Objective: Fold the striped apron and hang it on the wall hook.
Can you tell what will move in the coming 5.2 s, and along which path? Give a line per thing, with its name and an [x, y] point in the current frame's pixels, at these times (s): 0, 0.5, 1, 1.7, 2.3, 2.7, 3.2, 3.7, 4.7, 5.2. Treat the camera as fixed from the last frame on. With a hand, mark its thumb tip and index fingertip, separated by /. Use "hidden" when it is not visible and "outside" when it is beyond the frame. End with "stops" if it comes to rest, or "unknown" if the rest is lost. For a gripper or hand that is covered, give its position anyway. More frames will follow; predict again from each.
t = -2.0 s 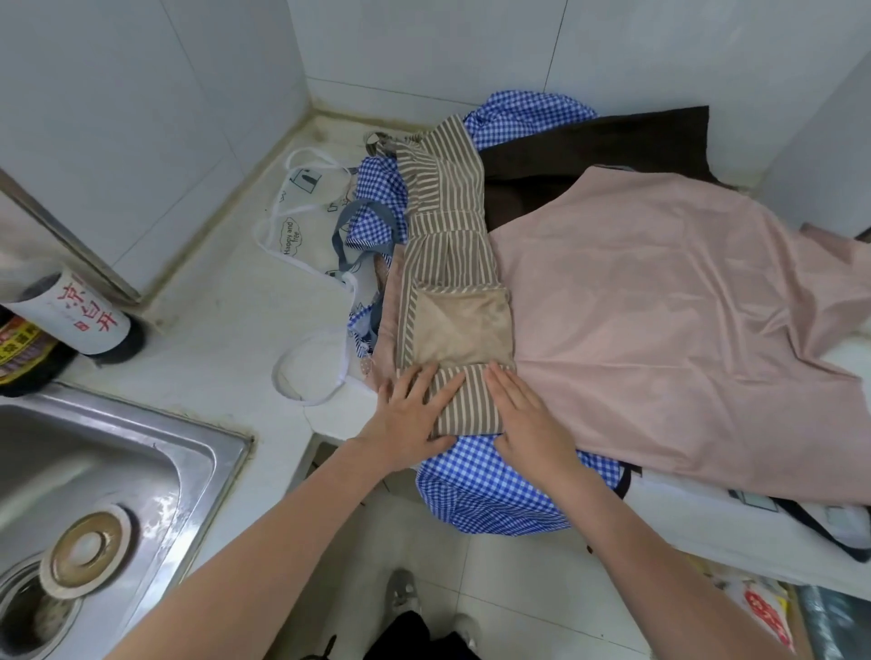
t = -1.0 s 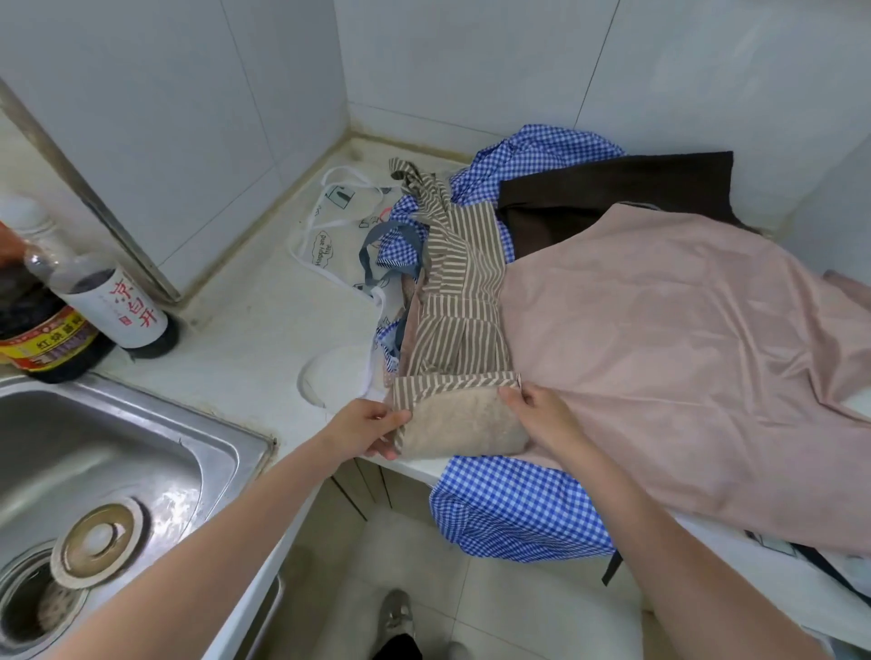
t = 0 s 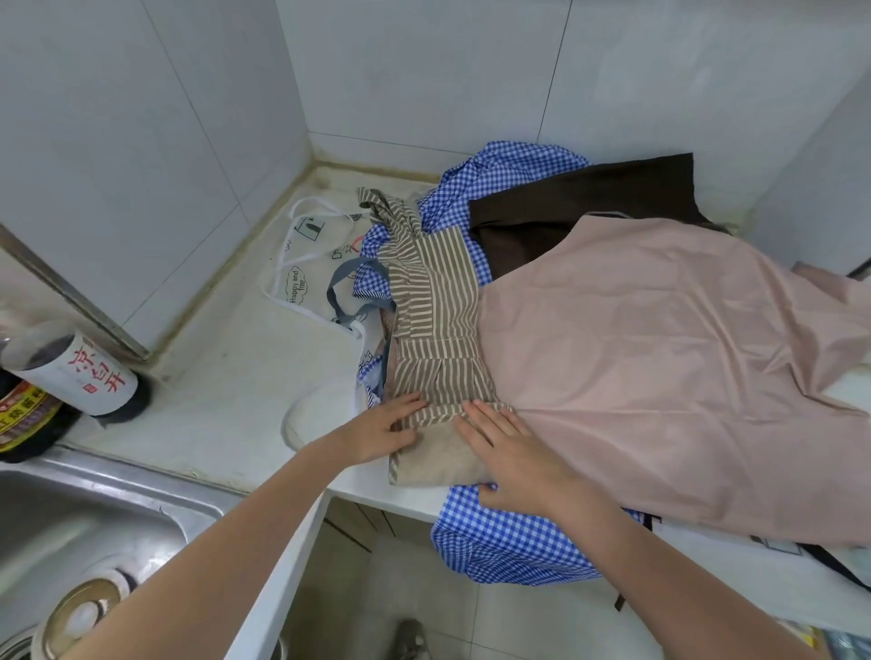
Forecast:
brown striped apron: [435, 354] [439, 336] [439, 332] [442, 403] [434, 381] [430, 377] [434, 347] [430, 349] [419, 339] [434, 350]
left hand: [427, 430]/[426, 393] [408, 387]/[394, 407] [439, 367]/[435, 337] [409, 360]/[391, 358] [441, 414]/[442, 398] [424, 391]/[434, 391] [417, 344]/[393, 340] [418, 321]/[402, 316] [406, 337]/[400, 342] [400, 346]/[399, 318]
right hand: [478, 478]/[457, 405] [457, 361]/[480, 346] [445, 336]/[450, 345] [427, 301]/[424, 298] [432, 376]/[433, 379] [465, 471]/[456, 412] [421, 366]/[434, 352] [379, 299]/[387, 291] [449, 364]/[431, 365] [432, 269]/[431, 279]

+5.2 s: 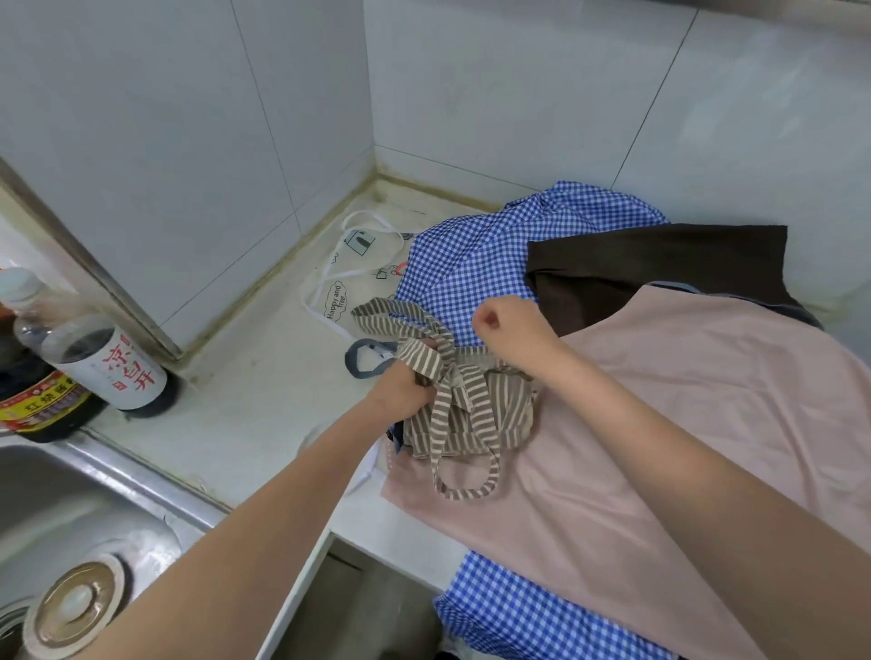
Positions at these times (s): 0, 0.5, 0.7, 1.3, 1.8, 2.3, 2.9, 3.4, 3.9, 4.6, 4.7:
brown striped apron: [465, 401] [467, 398] [467, 390] [478, 399] [498, 389] [556, 287] [500, 252] [541, 256] [605, 172] [543, 266] [530, 294]
left hand: [431, 391]/[434, 360] [435, 393]/[431, 371] [434, 388]/[427, 352] [455, 400]/[470, 363] [468, 386]/[470, 379] [502, 301]/[521, 288] [470, 250]/[473, 247] [496, 245]/[513, 235] [554, 183]/[583, 174] [506, 274]/[514, 297] [496, 315]/[508, 333]
right hand: [479, 319]/[476, 328] [462, 295]/[456, 283] [470, 260]/[475, 253] [562, 386]/[533, 370] [548, 424]/[536, 373] [538, 378]/[538, 373] [564, 333]/[571, 325] [590, 306]/[583, 322] [715, 106]/[633, 142] [603, 202]/[625, 215] [586, 244]/[610, 255]

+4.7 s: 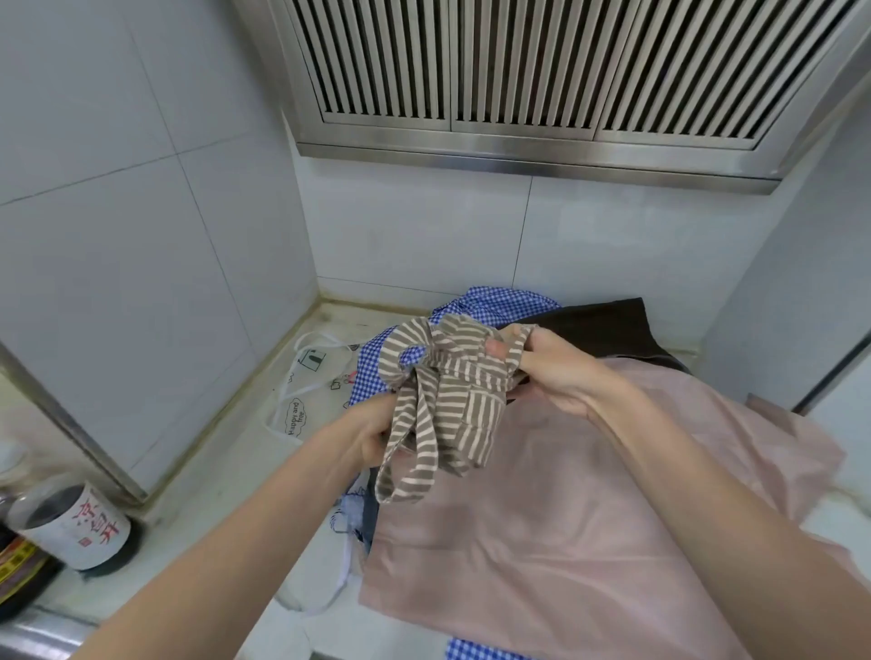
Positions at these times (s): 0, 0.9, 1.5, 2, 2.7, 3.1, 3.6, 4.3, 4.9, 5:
brown striped apron: [452, 388] [504, 513] [510, 503] [511, 510] [484, 495] [476, 469] [481, 465] [469, 445] [476, 478] [477, 477]
left hand: [432, 407]/[442, 420] [479, 510]/[485, 433] [497, 480]/[490, 451] [520, 455]/[520, 461] [425, 472]/[433, 474] [440, 443]/[439, 447] [449, 453]/[452, 448] [465, 436]/[445, 416] [454, 443]/[463, 442] [454, 441]/[463, 439]
right hand: [481, 346]/[497, 352] [483, 506]/[484, 420] [487, 514]/[484, 448] [499, 470]/[497, 457] [474, 489]/[452, 480] [484, 468]/[458, 454] [460, 453]/[476, 424] [478, 456]/[473, 419] [466, 458]/[466, 440] [465, 454]/[467, 440]

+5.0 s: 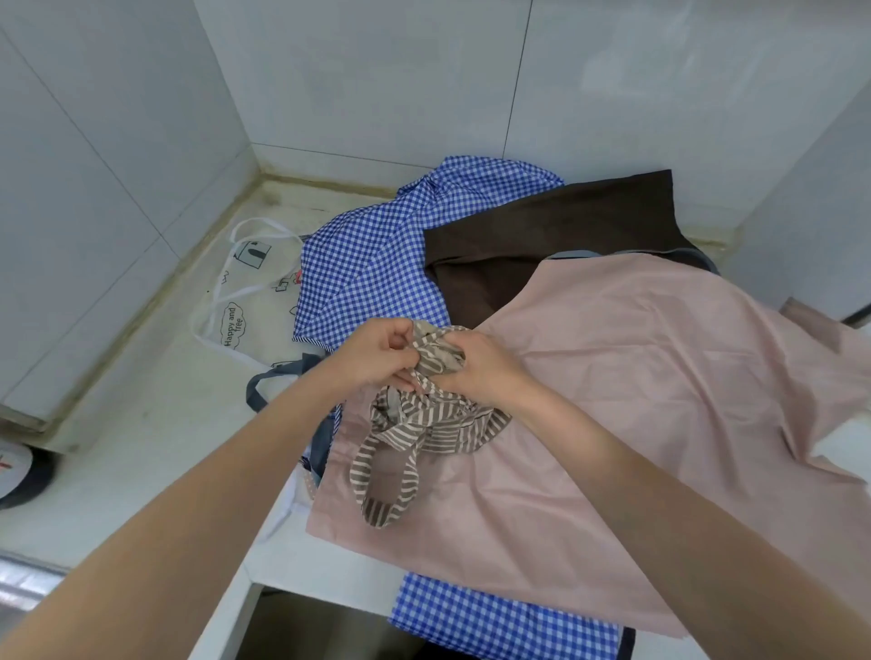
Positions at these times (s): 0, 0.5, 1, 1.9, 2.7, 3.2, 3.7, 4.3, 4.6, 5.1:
brown striped apron: [438, 401] [427, 389] [417, 397] [449, 372] [460, 383] [474, 349] [487, 287] [448, 311] [478, 464] [413, 212]
left hand: [412, 360]/[423, 358] [385, 353]/[395, 341] [379, 363]/[398, 357] [434, 357]/[440, 369] [428, 390]/[396, 370] [391, 323]/[370, 344] [388, 255]/[387, 308] [439, 304]/[431, 267] [447, 424]/[465, 378] [359, 200]/[384, 208]
right hand: [425, 375]/[429, 358] [407, 366]/[400, 341] [409, 396]/[392, 358] [431, 317]/[434, 313] [479, 319]/[490, 328] [492, 286]/[513, 296] [538, 222]/[554, 234] [463, 221]/[495, 250] [573, 172]/[581, 168] [460, 302]/[437, 311]

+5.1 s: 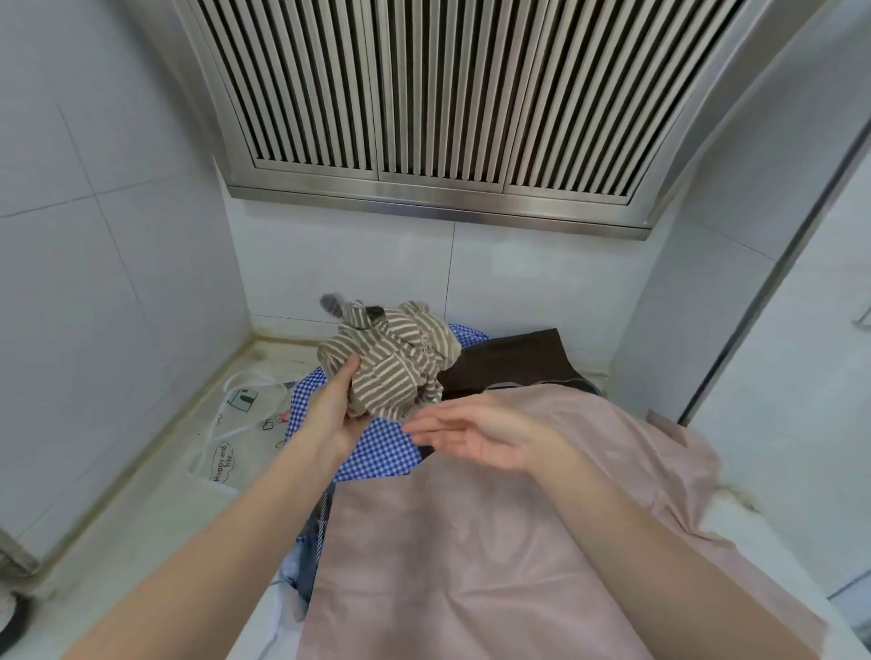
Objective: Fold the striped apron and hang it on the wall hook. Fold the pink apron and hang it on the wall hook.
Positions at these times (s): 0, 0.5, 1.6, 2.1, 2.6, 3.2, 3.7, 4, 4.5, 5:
brown striped apron: [392, 361] [401, 344] [521, 417] [694, 452] outside outside outside outside outside outside
left hand: [360, 355]/[372, 359] [361, 349]/[389, 350] [509, 395]/[527, 350] [721, 417]/[755, 402] outside outside outside outside outside [617, 461]/[617, 460]
right hand: [427, 412]/[413, 418] [423, 385]/[410, 365] [536, 361]/[527, 328] [777, 364]/[778, 367] outside outside outside outside outside [660, 429]/[660, 439]

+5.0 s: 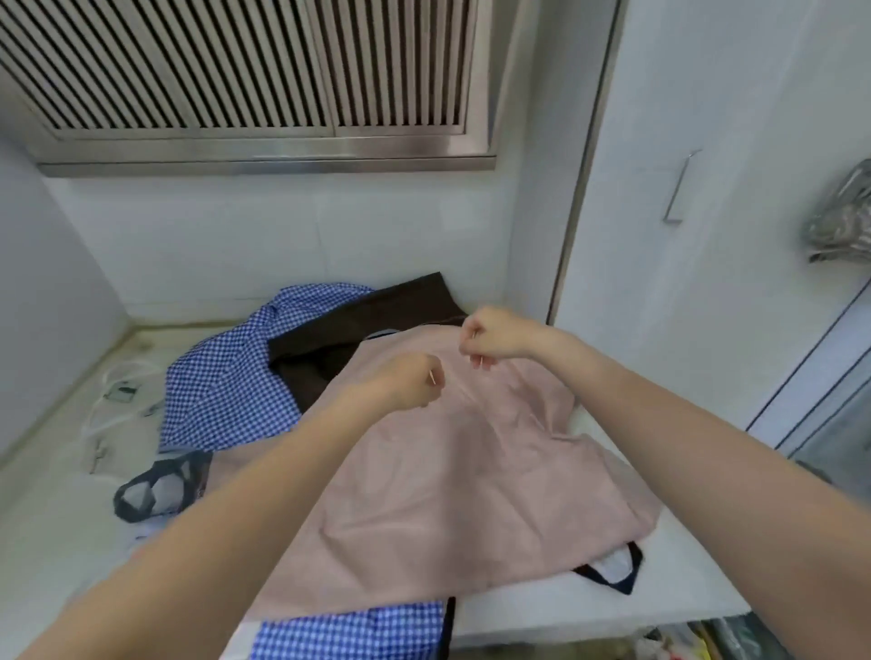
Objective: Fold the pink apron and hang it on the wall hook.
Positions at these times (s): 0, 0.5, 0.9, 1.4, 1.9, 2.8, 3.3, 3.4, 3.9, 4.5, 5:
pink apron: [463, 476] [463, 476] [447, 410] [374, 346] [300, 373] [256, 289] [343, 257] [390, 245] [331, 367] [388, 434] [383, 467]
left hand: [434, 388]/[440, 388] [260, 639]/[277, 568] [205, 485]/[201, 487] [156, 234]/[156, 253] [27, 119]/[67, 172] outside outside outside outside [255, 424]/[257, 382] [302, 411]/[301, 380]
right hand: [469, 350]/[468, 360] [324, 642]/[329, 575] [340, 425]/[342, 418] [262, 359]/[309, 267] [104, 291]/[137, 287] [271, 34]/[274, 39] outside outside [207, 236]/[234, 180] [269, 364]/[248, 330] [356, 384]/[362, 351]

